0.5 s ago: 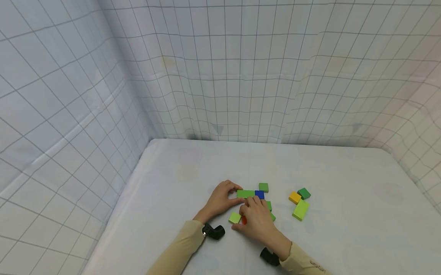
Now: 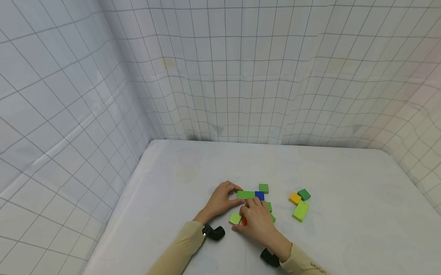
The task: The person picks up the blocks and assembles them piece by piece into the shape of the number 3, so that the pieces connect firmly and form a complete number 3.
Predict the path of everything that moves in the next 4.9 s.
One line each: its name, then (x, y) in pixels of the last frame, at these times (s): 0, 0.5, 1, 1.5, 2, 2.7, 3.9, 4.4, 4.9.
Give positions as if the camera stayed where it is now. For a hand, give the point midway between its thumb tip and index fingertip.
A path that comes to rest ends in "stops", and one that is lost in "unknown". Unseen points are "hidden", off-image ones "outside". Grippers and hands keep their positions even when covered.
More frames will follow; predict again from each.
dark green square block: (304, 195) (304, 195) (304, 195) (303, 194) (300, 186) (272, 178) (263, 179) stops
right hand: (230, 223) (229, 224) (251, 202) (299, 191) (293, 187) (268, 178) (259, 180) (261, 178) (295, 198)

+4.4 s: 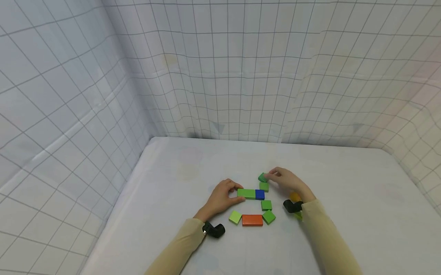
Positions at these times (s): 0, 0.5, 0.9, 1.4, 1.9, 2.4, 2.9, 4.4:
lime green rectangular block: (298, 215) (298, 215) (299, 209) (297, 214) (292, 206) (286, 191) (283, 181) (255, 164)
right hand: (262, 177) (295, 196) (291, 210) (291, 213) (290, 213) (281, 200) (278, 191) (253, 163)

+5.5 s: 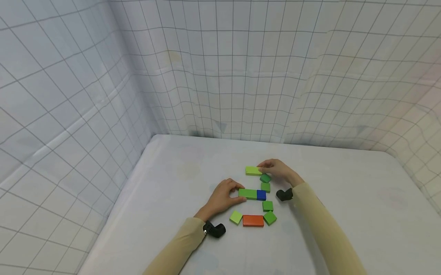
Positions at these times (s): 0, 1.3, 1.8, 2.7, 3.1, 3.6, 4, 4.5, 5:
yellow square block: (298, 193) (298, 193) (298, 193) (293, 179) (272, 162) (246, 156) (234, 161) (234, 166) (235, 170)
right hand: (252, 169) (253, 166) (276, 176) (288, 182) (269, 164) (244, 157) (232, 160) (232, 165) (231, 168)

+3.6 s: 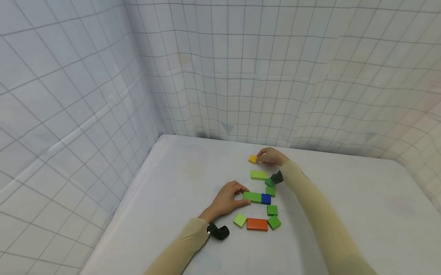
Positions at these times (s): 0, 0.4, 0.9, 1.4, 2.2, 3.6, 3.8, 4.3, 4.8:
yellow square block: (253, 159) (241, 163) (241, 168) (241, 172) (243, 174) stops
right hand: (250, 160) (238, 162) (237, 167) (237, 170) stops

